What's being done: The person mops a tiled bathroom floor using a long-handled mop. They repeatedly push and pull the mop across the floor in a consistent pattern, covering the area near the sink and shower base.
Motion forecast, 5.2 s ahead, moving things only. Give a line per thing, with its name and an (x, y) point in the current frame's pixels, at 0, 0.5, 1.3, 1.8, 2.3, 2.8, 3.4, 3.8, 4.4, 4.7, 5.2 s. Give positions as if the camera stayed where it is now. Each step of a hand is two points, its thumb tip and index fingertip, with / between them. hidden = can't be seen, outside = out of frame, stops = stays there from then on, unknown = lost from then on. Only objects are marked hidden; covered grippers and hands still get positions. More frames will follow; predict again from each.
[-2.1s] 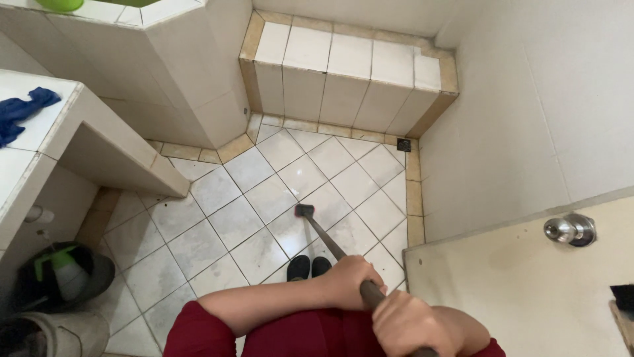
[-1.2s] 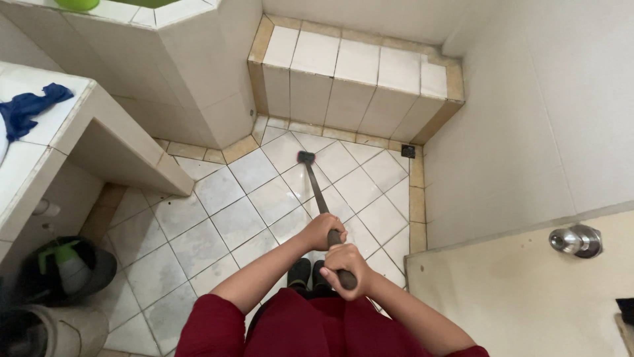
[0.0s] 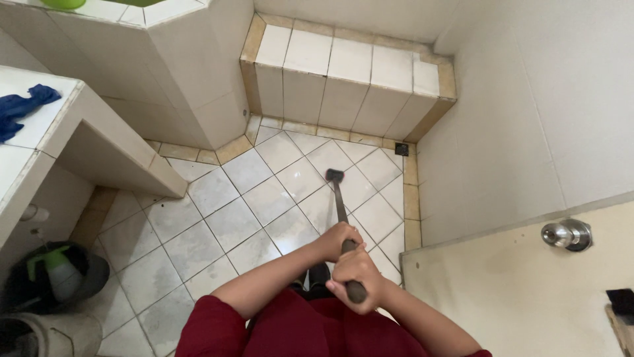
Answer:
long-handled floor scrub brush: (343, 215) (344, 216) (331, 218) (330, 209) (329, 261) (320, 245) (312, 237) (296, 204) (315, 256) (312, 257) (307, 241)
left hand: (369, 246)/(351, 252) (364, 252)/(358, 257) (360, 252)/(344, 261) (357, 242)/(344, 249) (375, 312)/(368, 315) (358, 278)/(347, 277) (360, 264)/(341, 270) (326, 234)/(313, 241) (352, 291)/(347, 294) (353, 290)/(344, 292) (356, 264)/(331, 267)
right hand: (328, 282)/(351, 291) (339, 288)/(364, 297) (337, 302)/(362, 303) (335, 285)/(359, 289) outside (365, 323)/(394, 324) (347, 318)/(371, 321) (304, 278)/(326, 281) outside/(393, 342) outside/(393, 345) (352, 332)/(378, 321)

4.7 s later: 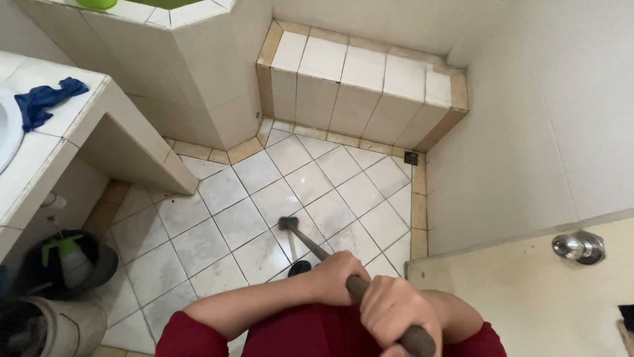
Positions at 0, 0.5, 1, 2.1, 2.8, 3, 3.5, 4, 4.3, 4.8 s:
long-handled floor scrub brush: (322, 254) (318, 238) (312, 229) (335, 254) (327, 207) (328, 204) (332, 230) (328, 250) (322, 226) (317, 201)
left hand: (360, 291)/(351, 293) (364, 266)/(339, 267) (349, 260)/(330, 260) (362, 307)/(365, 311) (343, 244)/(330, 247) (343, 240)/(329, 239) (357, 269)/(357, 271) (365, 294)/(350, 295) (352, 259)/(338, 265) (339, 236)/(325, 237)
right hand: (379, 354)/(401, 341) (362, 325)/(387, 317) (341, 313)/(368, 306) outside/(390, 354) (311, 282)/(328, 288) (313, 277)/(331, 281) (346, 315)/(374, 312) (369, 351)/(377, 348) (331, 308)/(360, 306) (316, 275)/(339, 277)

